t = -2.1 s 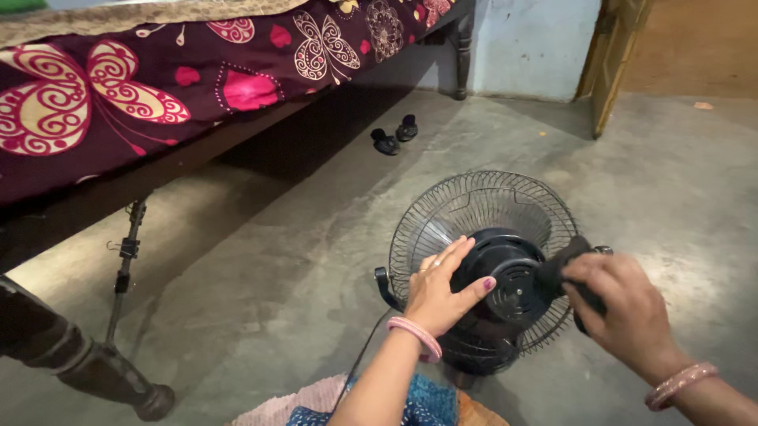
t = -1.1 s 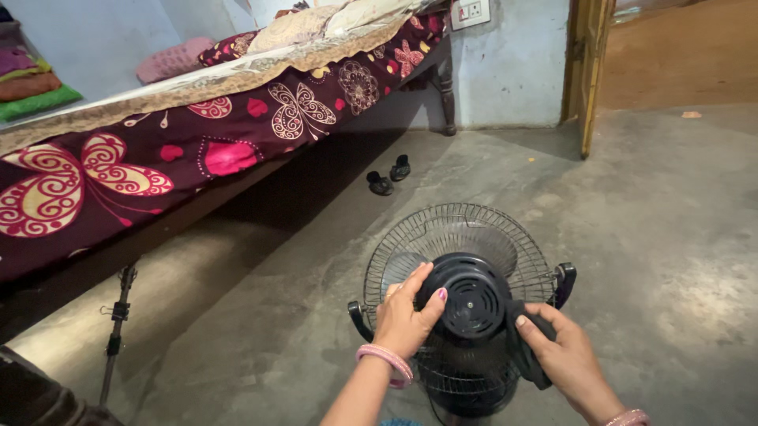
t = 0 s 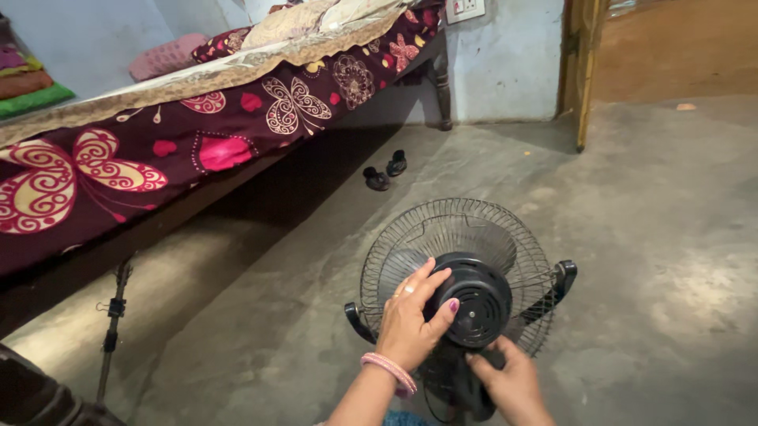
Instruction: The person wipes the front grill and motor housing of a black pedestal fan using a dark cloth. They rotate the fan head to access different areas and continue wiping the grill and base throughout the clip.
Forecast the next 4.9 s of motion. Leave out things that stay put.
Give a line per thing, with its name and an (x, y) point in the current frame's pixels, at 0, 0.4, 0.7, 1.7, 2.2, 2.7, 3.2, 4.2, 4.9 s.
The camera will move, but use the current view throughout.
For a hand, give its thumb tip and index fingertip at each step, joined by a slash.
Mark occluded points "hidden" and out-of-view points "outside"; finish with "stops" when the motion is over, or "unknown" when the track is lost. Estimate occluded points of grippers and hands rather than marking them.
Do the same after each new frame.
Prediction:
dark cloth: (478, 376) (535, 332) (574, 313) (563, 268) (547, 253) (524, 265) (512, 255) (498, 226) (472, 250)
left hand: (456, 304)/(445, 273) (450, 307)/(438, 277) (408, 305)/(366, 265) (380, 299)/(375, 290) (380, 298)/(377, 288) (379, 297)/(377, 288) (378, 297)/(375, 286) (383, 297)/(378, 285) (384, 300)/(379, 287)
right hand: (473, 359)/(479, 347) (530, 320)/(536, 312) (575, 292)/(584, 281) (554, 259)/(557, 244) (539, 245)/(540, 229) (520, 270)/(508, 252) (515, 265)/(498, 247) (491, 221)/(477, 209) (477, 253)/(455, 244)

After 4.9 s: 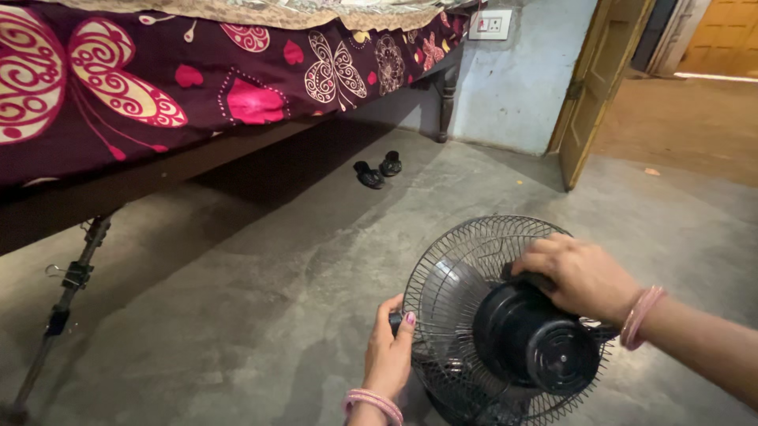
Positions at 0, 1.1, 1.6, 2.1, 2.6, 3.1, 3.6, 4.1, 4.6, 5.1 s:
dark cloth: (531, 279) (499, 265) (504, 279) (505, 274) (490, 264) (485, 275) (466, 289) (465, 309) (464, 322) (458, 333)
right hand: (536, 283)/(512, 269) (514, 273)/(483, 262) (520, 282)/(494, 275) (510, 278)/(493, 275) (492, 270)/(473, 260) (494, 274)/(474, 271) (489, 292)/(459, 287) (475, 313)/(470, 307) (478, 314)/(473, 307) (472, 325)/(469, 318)

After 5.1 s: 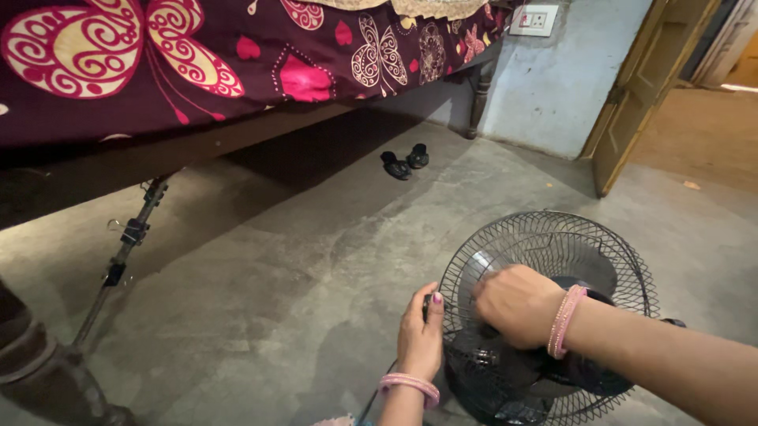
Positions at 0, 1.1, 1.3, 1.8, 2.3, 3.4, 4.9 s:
dark cloth: (488, 328) (468, 340) (462, 344) (459, 350) (459, 346) (458, 320) hidden
right hand: (503, 321)/(500, 314) (488, 337)/(489, 328) (476, 348)/(474, 345) (483, 364)/(490, 362) (487, 367)/(493, 364) (469, 310)/(461, 299) (436, 304)/(440, 299)

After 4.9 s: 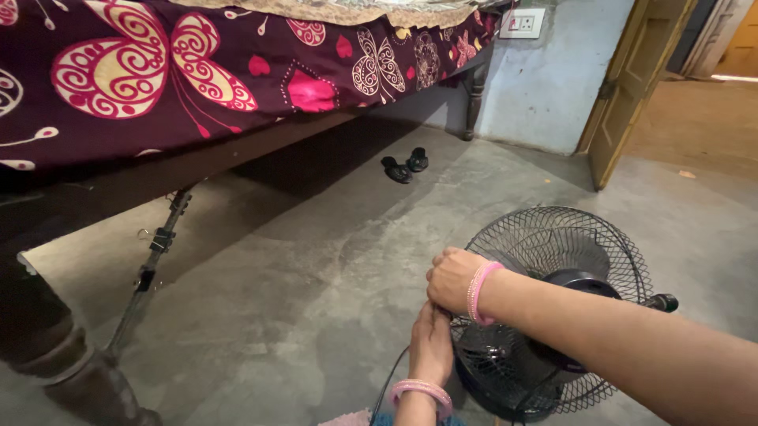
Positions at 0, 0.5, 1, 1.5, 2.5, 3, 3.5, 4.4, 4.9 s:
dark cloth: hidden (511, 230) (517, 243) (502, 276) (491, 338) (472, 347) (458, 331) (431, 356) (449, 337)
left hand: (438, 303)/(442, 293) (440, 302)/(441, 296) (451, 303)/(443, 294) (448, 302)/(442, 295) (430, 309)/(413, 295) (475, 348)/(445, 310) (457, 347)/(453, 322) (433, 350)/(414, 357) (460, 339)/(422, 329)
right hand: (444, 300)/(448, 295) (512, 222)/(498, 217) (511, 231)/(492, 225) (502, 248)/(493, 239) (481, 343)/(480, 321) (490, 333)/(469, 315) (567, 336)/(571, 317) (569, 340)/(572, 323) (560, 343)/(565, 327)

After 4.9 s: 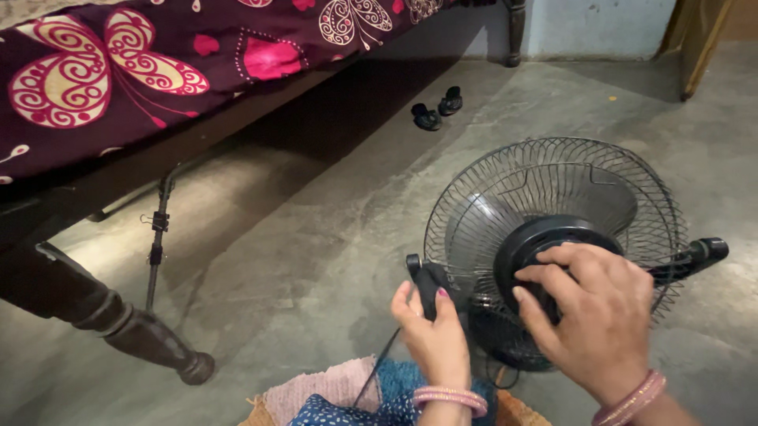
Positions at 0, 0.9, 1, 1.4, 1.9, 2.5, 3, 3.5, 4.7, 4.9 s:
dark cloth: (430, 289) (432, 285) (432, 288) (434, 314) (438, 306) (442, 315) (410, 301) (413, 283) (423, 309) (437, 304)
left hand: (440, 291)/(404, 282) (441, 279)/(426, 271) (440, 284)/(425, 272) (432, 306)/(423, 301) (441, 311)/(428, 297) (448, 319)/(437, 307) (414, 300)/(393, 296) (420, 289)/(403, 279) (426, 306)/(413, 298) (439, 310)/(429, 294)

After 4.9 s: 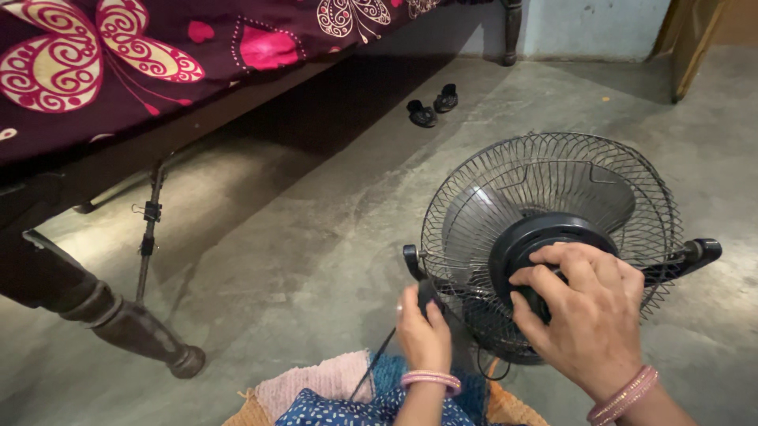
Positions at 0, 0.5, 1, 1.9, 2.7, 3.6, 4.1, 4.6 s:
black pedestal fan: (552, 241) (552, 242) (550, 239) (547, 238) (548, 243) (516, 240) (519, 238) (523, 238)
dark cloth: (428, 297) (434, 308) (430, 304) (436, 292) (448, 314) (436, 223) (501, 206) (487, 252)
left hand: (430, 304)/(420, 288) (439, 309)/(425, 295) (436, 306)/(425, 295) (442, 303)/(426, 284) (464, 332)/(458, 310) (439, 219)/(441, 198) (451, 264)/(412, 218) (448, 265)/(413, 225)
right hand: (515, 298)/(520, 282) (515, 298)/(520, 281) (517, 294)/(522, 281) (514, 293)/(521, 277) (513, 297)/(521, 279) (447, 262)/(422, 200) (535, 213)/(495, 206) (492, 239)/(474, 240)

